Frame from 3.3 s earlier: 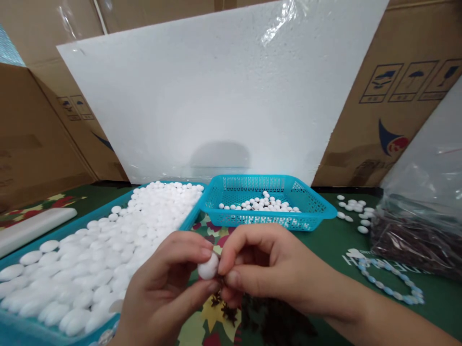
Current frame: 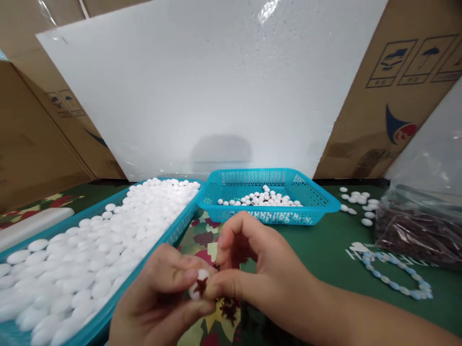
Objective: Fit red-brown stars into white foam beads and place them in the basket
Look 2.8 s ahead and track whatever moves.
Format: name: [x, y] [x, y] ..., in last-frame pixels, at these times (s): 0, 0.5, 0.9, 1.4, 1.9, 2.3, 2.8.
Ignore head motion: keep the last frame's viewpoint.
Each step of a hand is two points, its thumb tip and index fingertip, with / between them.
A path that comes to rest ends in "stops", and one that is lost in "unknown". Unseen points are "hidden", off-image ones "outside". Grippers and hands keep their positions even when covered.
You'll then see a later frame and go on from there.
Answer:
white foam bead: [199, 285] [184, 307] [181, 333] [184, 340] [195, 340] [191, 312] [187, 287]
red-brown star: [201, 285] [188, 291] [185, 309] [191, 323] [205, 327] [200, 313] hidden
left hand: [207, 301]/[188, 281] [188, 343]/[180, 278] outside/[174, 328] outside/[179, 329] [197, 337]/[188, 333] [199, 319]/[196, 300] [195, 300]/[180, 276]
right hand: [195, 286]/[224, 261] [189, 313]/[181, 285] unknown

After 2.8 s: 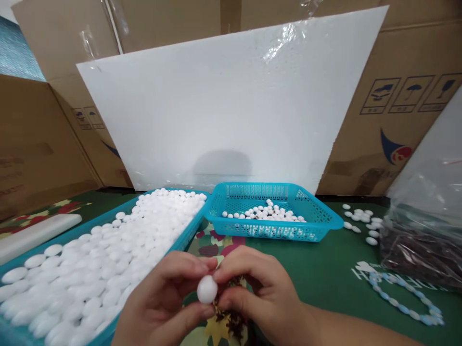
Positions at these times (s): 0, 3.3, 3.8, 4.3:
right hand: [216, 303]/[213, 295] [296, 327]/[281, 320] [282, 248]/[277, 261] [302, 244]/[301, 243]

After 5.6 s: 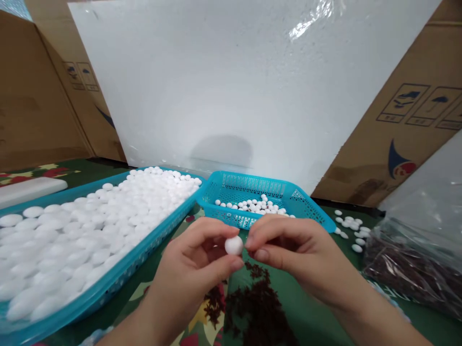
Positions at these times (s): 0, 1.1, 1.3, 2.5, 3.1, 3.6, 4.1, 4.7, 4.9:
white foam bead: [234, 246] [231, 261] [231, 261] [234, 281] [228, 294] [238, 279] [228, 280] [242, 283] [238, 282]
red-brown star: [251, 254] [246, 270] [246, 272] [247, 285] hidden hidden [230, 275] [247, 265] [242, 262]
left hand: [241, 258]/[239, 235] [251, 278]/[236, 258] [255, 278]/[237, 259] [231, 295]/[221, 291] unknown
right hand: [247, 253]/[248, 252] [244, 271]/[253, 269] [244, 271]/[252, 272] [229, 298]/[257, 281] [214, 304]/[240, 280] unknown

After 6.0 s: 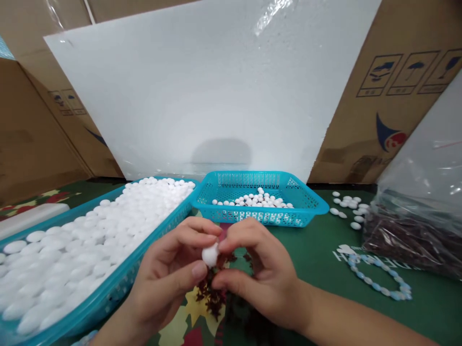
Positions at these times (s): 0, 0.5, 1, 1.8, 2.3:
white foam bead: [211, 255] [221, 259] [222, 265] [217, 260] [204, 249]
left hand: [214, 262]/[214, 246] [216, 264]/[220, 259] unknown
right hand: [214, 281]/[217, 267] [221, 257]/[230, 255] [221, 266]/[228, 237] [217, 283]/[227, 262] [208, 280]/[218, 264]

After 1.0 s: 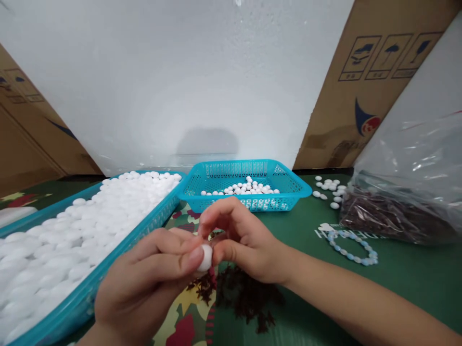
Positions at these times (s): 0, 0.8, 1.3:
white foam bead: [204, 258] [198, 253] [186, 243]
right hand: [203, 258]/[210, 229] [195, 278]/[209, 254] [185, 276]/[201, 257]

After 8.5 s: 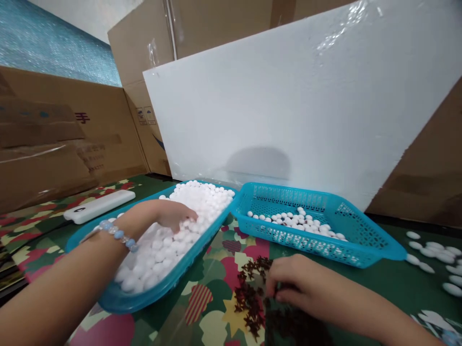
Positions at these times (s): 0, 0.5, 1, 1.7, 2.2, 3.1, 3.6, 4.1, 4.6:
white foam bead: hidden hidden [219, 213] [276, 291] [286, 308] [278, 324] [274, 332] [272, 342] [267, 332]
red-brown star: hidden hidden hidden hidden [324, 330] hidden hidden hidden outside
left hand: [178, 230]/[198, 222] [196, 204]/[195, 207] [220, 219]/[218, 211] [279, 308]/[276, 278] [299, 333]/[289, 305] outside/[291, 327] outside/[284, 336] outside outside/[287, 334]
right hand: [282, 292]/[267, 307] [287, 283]/[266, 285] [280, 273]/[271, 286] [300, 304]/[324, 342] unknown

